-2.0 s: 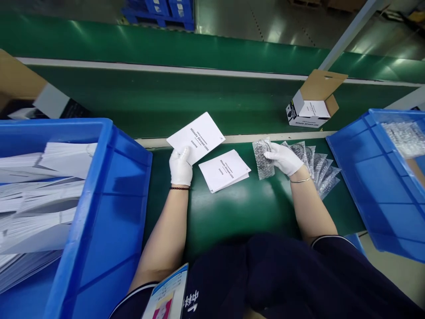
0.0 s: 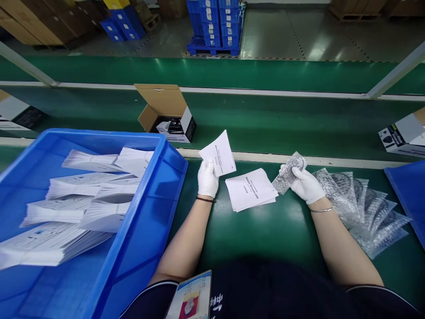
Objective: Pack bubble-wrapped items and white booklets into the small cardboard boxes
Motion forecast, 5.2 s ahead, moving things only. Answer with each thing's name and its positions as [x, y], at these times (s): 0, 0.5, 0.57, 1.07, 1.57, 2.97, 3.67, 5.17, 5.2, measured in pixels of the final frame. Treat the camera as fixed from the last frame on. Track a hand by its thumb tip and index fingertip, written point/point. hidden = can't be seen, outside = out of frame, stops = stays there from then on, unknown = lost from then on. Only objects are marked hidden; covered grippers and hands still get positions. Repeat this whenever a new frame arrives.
white booklet: [218, 154] [204, 159] [202, 159] [179, 183] [195, 162] [309, 128] stops
white booklet: [251, 189] [251, 189] [251, 189] [251, 189] [251, 189] [257, 190] [232, 154] [229, 147] [228, 146]
bubble-wrapped item: [289, 173] [289, 173] [290, 173] [222, 129] [204, 128] hidden hidden hidden hidden
bubble-wrapped item: [328, 187] [328, 187] [328, 187] [328, 187] [328, 187] [328, 187] [319, 187] [297, 172] [297, 172]
right hand: [293, 167]/[288, 163] [293, 167]/[289, 163] [293, 167]/[290, 164] [220, 126]/[215, 119] [205, 126]/[206, 119] [267, 191]/[275, 173] [301, 173]/[305, 170] [300, 165]/[292, 165] [300, 166]/[292, 165]

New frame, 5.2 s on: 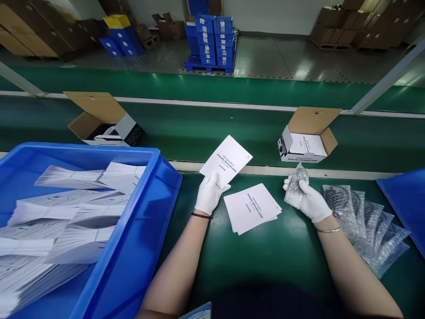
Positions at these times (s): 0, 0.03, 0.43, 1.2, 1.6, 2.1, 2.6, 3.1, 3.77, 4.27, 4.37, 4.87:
white booklet: [226, 160] [225, 160] [226, 161] [225, 159] [226, 159] [226, 159] [228, 162] [233, 177] [212, 185] [228, 159] [226, 158] [243, 123]
bubble-wrapped item: [296, 185] [296, 185] [294, 187] [293, 188] [293, 188] [293, 187] [293, 187] [298, 185] [202, 134] [211, 139] [217, 139] hidden
left hand: [217, 172]/[217, 165] [218, 172]/[217, 165] [221, 175]/[221, 166] [222, 176]/[221, 166] [222, 176]/[221, 166] [222, 177]/[221, 168] [223, 176]/[223, 167] [221, 177]/[223, 169] [210, 176]/[214, 182] [215, 172]/[216, 167] [214, 172]/[215, 166] [212, 171]/[219, 165]
right hand: [299, 179]/[290, 178] [298, 179]/[290, 178] [297, 182]/[289, 178] [296, 181]/[289, 177] [296, 181]/[289, 177] [295, 181]/[289, 177] [295, 181]/[289, 177] [301, 181]/[298, 176] [206, 131]/[203, 128] [216, 129]/[217, 129] [218, 129]/[218, 127] [241, 140]/[235, 133]

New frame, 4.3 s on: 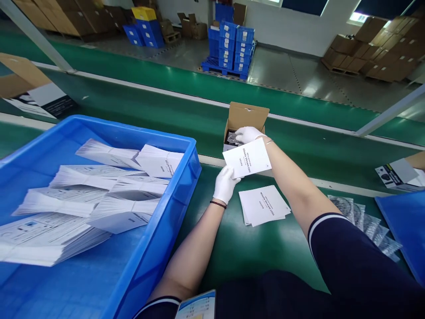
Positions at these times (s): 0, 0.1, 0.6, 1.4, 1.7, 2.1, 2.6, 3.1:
white booklet: [247, 159] [245, 158] [264, 128] [281, 147] stops
white booklet: [264, 205] [264, 205] [264, 205] [285, 196] [262, 180] [243, 158] [244, 156] [247, 160]
bubble-wrapped item: [342, 207] [342, 207] [342, 207] [342, 207] [342, 207] [335, 208] [319, 191] [322, 190]
left hand: [235, 168]/[235, 164] [234, 168]/[234, 163] [233, 167]/[239, 162] [247, 175]/[249, 167] [252, 179]/[248, 170] [235, 169]/[235, 161] [236, 169]/[236, 160] [239, 171]/[240, 163]
right hand: [240, 130]/[239, 131] [243, 131]/[242, 129] [262, 144]/[256, 137] [298, 194]/[299, 197] [302, 192]/[298, 194] [327, 216]/[335, 217] [317, 195]/[309, 192] [320, 191]/[316, 186]

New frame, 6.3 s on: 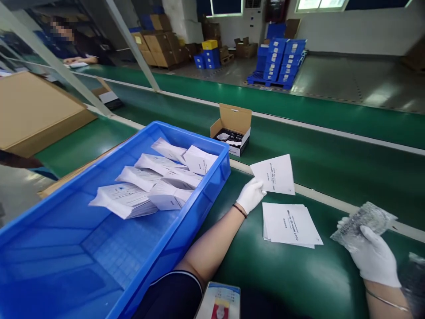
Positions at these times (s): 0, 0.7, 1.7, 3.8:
white booklet: [274, 175] [238, 179] [276, 148] outside
bubble-wrapped item: [362, 226] [245, 134] [256, 149] hidden
left hand: [265, 184]/[266, 175] [245, 173]/[256, 177] [255, 173]/[264, 171] [268, 170]/[265, 158]
right hand: [360, 224]/[355, 218] [254, 136]/[251, 131] [274, 155]/[264, 150] [306, 225]/[322, 209]

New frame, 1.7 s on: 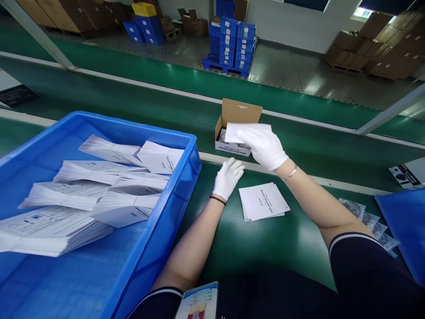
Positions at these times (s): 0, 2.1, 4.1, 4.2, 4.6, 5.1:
white booklet: [244, 133] outside stops
white booklet: [264, 201] [261, 201] [247, 160] [252, 167] stops
bubble-wrapped item: [353, 210] [353, 210] [337, 189] [330, 190] [316, 185] [311, 185]
left hand: [227, 161]/[235, 158] [240, 156]/[235, 145] [241, 171]/[240, 173] [240, 167]/[239, 168] [244, 167]/[242, 167] [243, 166]/[243, 168]
right hand: [243, 141]/[233, 136] [276, 198]/[286, 182] [325, 190]/[315, 187] [319, 187]/[313, 183] [317, 181]/[306, 179] [312, 182]/[304, 178]

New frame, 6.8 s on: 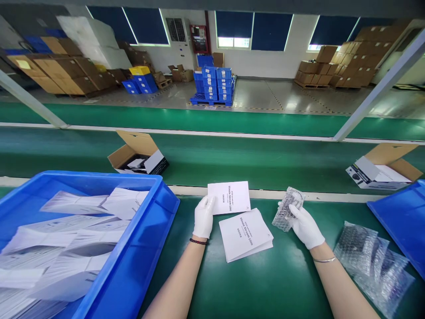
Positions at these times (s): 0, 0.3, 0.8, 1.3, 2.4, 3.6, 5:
white booklet: [229, 198] [229, 197] [230, 198] [231, 198] [224, 200] [225, 166] [265, 169]
white booklet: [245, 234] [245, 234] [245, 234] [245, 234] [245, 234] [245, 234] [227, 198]
bubble-wrapped item: [288, 209] [288, 208] [288, 209] [288, 208] [187, 163] hidden hidden
left hand: [215, 195]/[218, 194] [216, 196]/[219, 195] [217, 196]/[219, 195] [217, 197]/[220, 197] [217, 196]/[220, 191] [202, 192]/[209, 187] [223, 201]/[224, 196]
right hand: [290, 204]/[286, 197] [290, 204]/[286, 197] [290, 205]/[285, 197] [291, 205]/[285, 197] [193, 161]/[192, 162] [219, 177]/[224, 168] [289, 217]/[291, 215]

